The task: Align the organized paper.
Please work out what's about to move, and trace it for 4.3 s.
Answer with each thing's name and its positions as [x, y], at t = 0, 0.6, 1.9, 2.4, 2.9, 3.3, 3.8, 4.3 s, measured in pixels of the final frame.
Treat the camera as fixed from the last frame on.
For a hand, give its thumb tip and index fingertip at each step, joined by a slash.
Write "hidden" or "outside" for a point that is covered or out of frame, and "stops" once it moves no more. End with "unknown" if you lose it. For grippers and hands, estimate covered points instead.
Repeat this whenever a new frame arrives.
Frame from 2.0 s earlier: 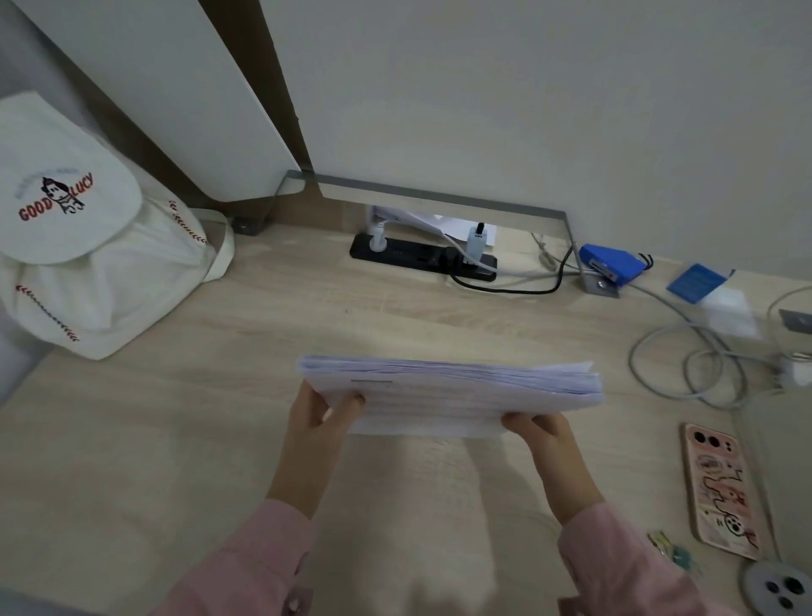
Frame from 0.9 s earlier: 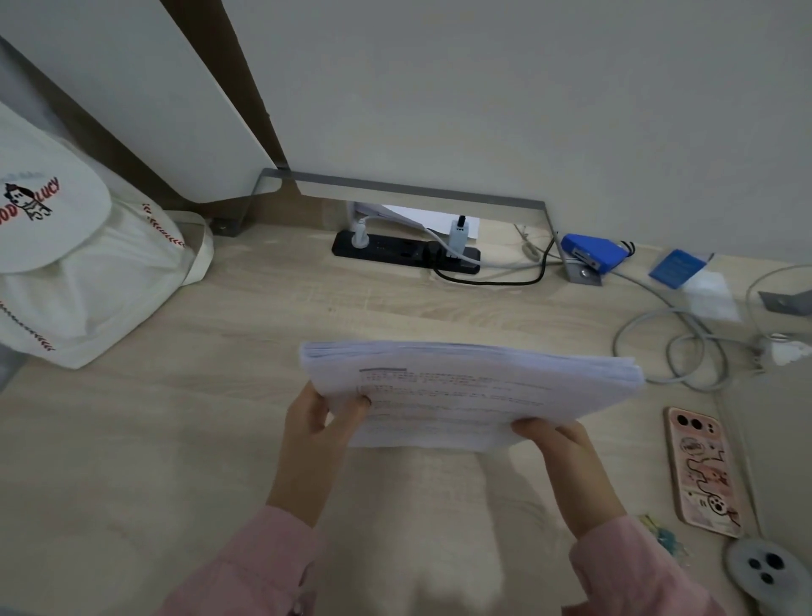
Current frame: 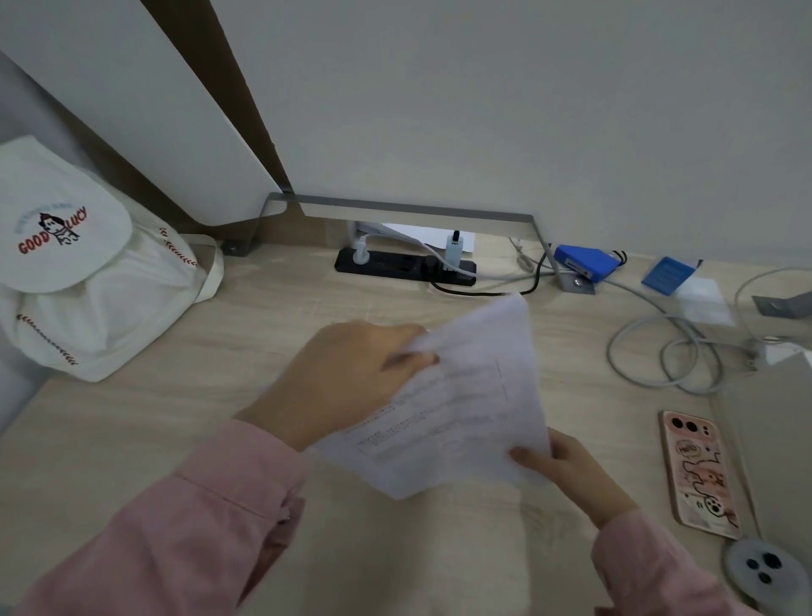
stack of printed white paper: [425, 406] [441, 445] [432, 427] [407, 387] [448, 430] [409, 463] [399, 479] [399, 478]
left hand: [443, 342]/[441, 346] [347, 474]/[338, 475] [300, 420]/[314, 409] [321, 361]/[331, 330] [354, 437]/[360, 400] [346, 418]/[350, 417] [342, 432]/[336, 412] [341, 426]/[341, 397]
right hand: [503, 447]/[503, 434] [526, 446]/[517, 434] [511, 441]/[500, 418] [515, 480]/[493, 449] [521, 446]/[509, 445] [487, 462]/[472, 443] [468, 458]/[473, 440] [462, 453]/[455, 432]

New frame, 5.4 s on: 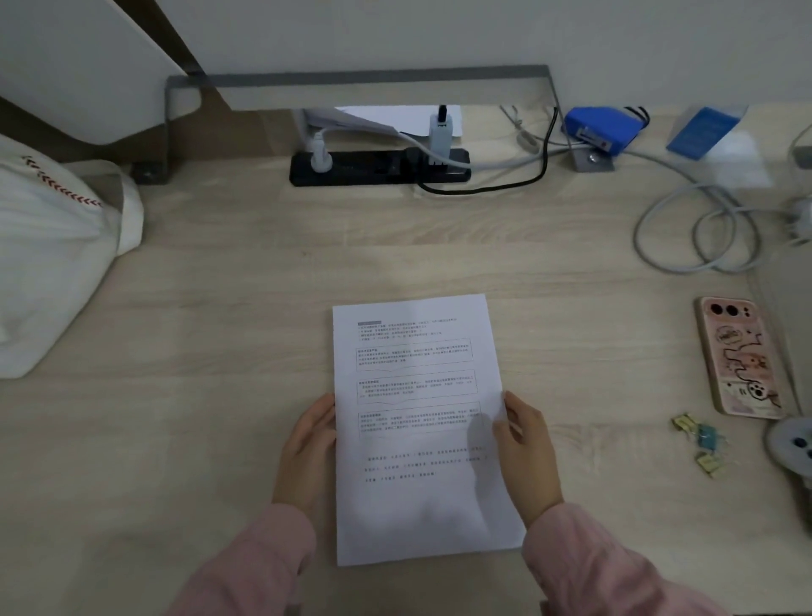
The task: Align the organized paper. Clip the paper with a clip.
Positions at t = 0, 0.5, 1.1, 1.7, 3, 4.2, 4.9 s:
stack of printed white paper: [421, 423] [421, 422] [421, 422] [421, 422] [421, 422] [432, 412] [429, 408]
teal binder clip: [707, 437] [707, 437] [623, 389] [550, 346] [387, 324] [378, 312] [374, 313]
left hand: [336, 431]/[340, 396] [348, 419]/[333, 381] [446, 441]/[416, 360] [451, 433]/[421, 361] [379, 313]/[383, 313] [334, 307]/[327, 303] [339, 319]/[327, 330]
right hand: [496, 421]/[500, 390] [580, 429]/[602, 401] [644, 430]/[666, 403] [557, 346]/[548, 336] [387, 303]/[380, 316] [381, 301]/[381, 302] [376, 302]/[377, 303]

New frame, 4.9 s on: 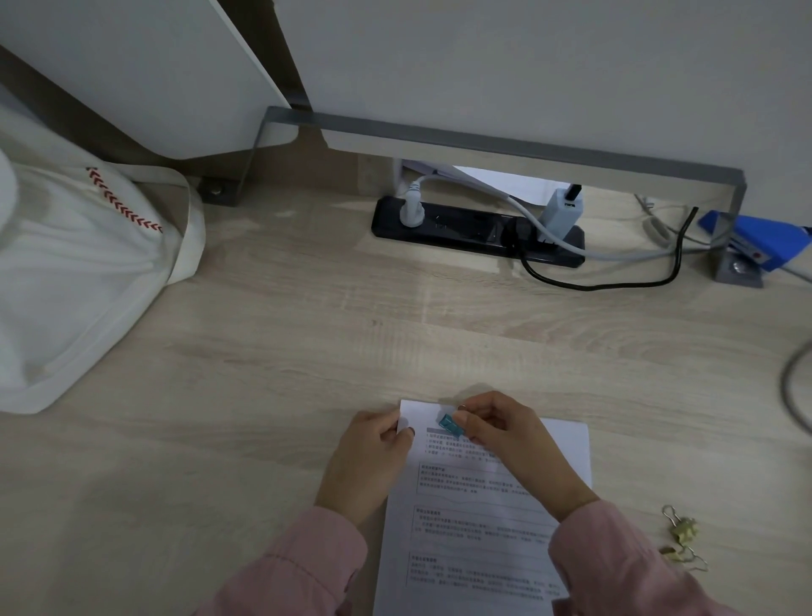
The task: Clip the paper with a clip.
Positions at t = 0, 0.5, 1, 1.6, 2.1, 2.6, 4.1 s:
stack of printed white paper: [485, 533] [487, 537] [481, 541] [487, 559] [483, 552] [485, 550] [482, 535]
teal binder clip: [450, 424] [450, 427] [503, 422] [563, 465] [476, 453] [463, 453] [427, 401]
left hand: [408, 423]/[397, 448] [409, 419]/[414, 419] [415, 436]/[408, 413] [421, 482]/[422, 441] [423, 439]/[388, 415] [413, 436]/[390, 423] [411, 419]/[420, 411]
right hand: [456, 412]/[455, 409] [454, 412]/[454, 413] [514, 415]/[511, 408] [579, 460]/[575, 457] [489, 441]/[482, 441] [473, 441]/[467, 442] [426, 390]/[430, 390]

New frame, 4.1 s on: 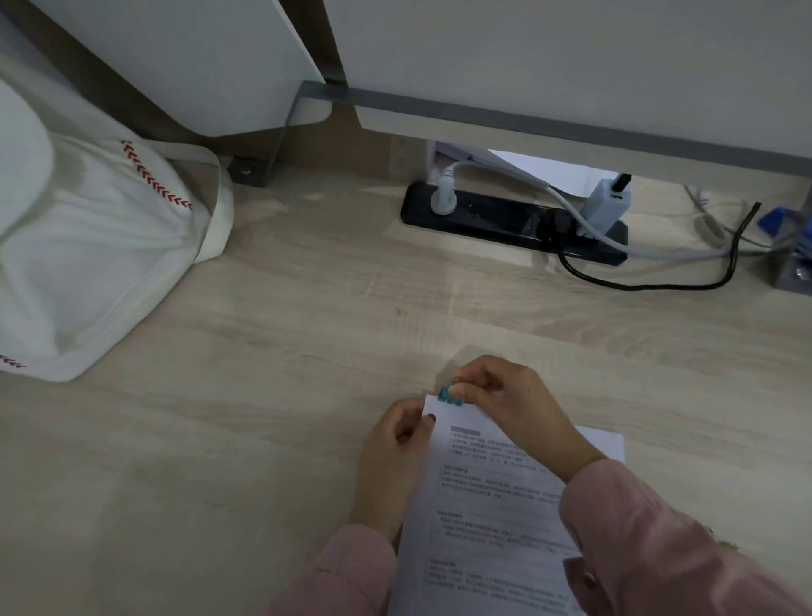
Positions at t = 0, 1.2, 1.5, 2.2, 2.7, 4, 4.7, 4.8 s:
stack of printed white paper: [501, 540] [504, 534] [505, 536] [513, 564] [513, 564] [520, 530] [518, 536] [520, 538]
teal binder clip: [450, 396] [448, 396] [453, 400] [492, 445] stops
yellow binder clip: hidden hidden hidden [722, 549] [656, 489] [535, 419] [534, 434] [533, 432]
left hand: [432, 414]/[442, 407] [432, 418]/[438, 413] [430, 418]/[433, 408] [492, 493]/[493, 441] [521, 482]/[513, 423] [524, 420]/[509, 408] [519, 411]/[517, 412] [516, 408]/[517, 411]
right hand: [450, 385]/[454, 385] [448, 382]/[443, 385] [499, 365]/[483, 367] [705, 566]/[716, 535] [650, 478]/[654, 491] [528, 406]/[519, 402] [526, 412]/[511, 415] [533, 413]/[519, 398]

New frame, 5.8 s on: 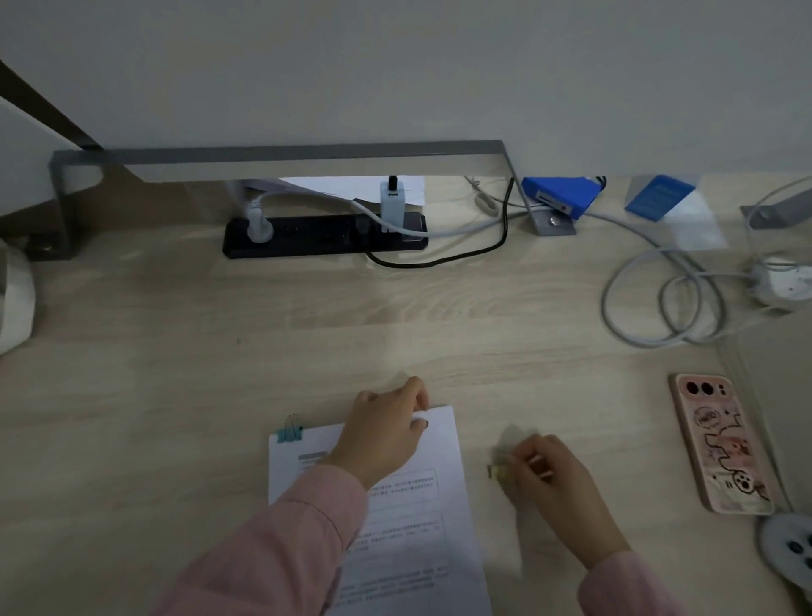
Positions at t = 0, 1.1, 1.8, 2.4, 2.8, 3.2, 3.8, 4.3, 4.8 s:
stack of printed white paper: [381, 536] [367, 531] [364, 533] [359, 533] [360, 534] [360, 534] [353, 534] [352, 530] [243, 464]
teal binder clip: [289, 434] [289, 434] [289, 434] [289, 434] [289, 434] [289, 434] [226, 443] [221, 441] [73, 359]
yellow binder clip: [497, 472] [429, 426] [403, 418] [403, 409] [410, 411] [399, 415] [415, 416] [406, 407] [278, 309]
left hand: [424, 403]/[425, 400] [435, 430]/[423, 423] [413, 425]/[408, 422] [397, 418]/[390, 395] [397, 416]/[391, 395] [393, 416]/[389, 394] [381, 413]/[381, 387] [373, 407]/[378, 383] [230, 380]/[223, 339]
right hand: [503, 463]/[512, 474] [422, 421]/[430, 433] [398, 411]/[395, 405] [393, 394]/[390, 395] [397, 395]/[399, 400] [383, 400]/[384, 399] [402, 398]/[405, 402] [407, 415]/[404, 402] [307, 406]/[285, 389]

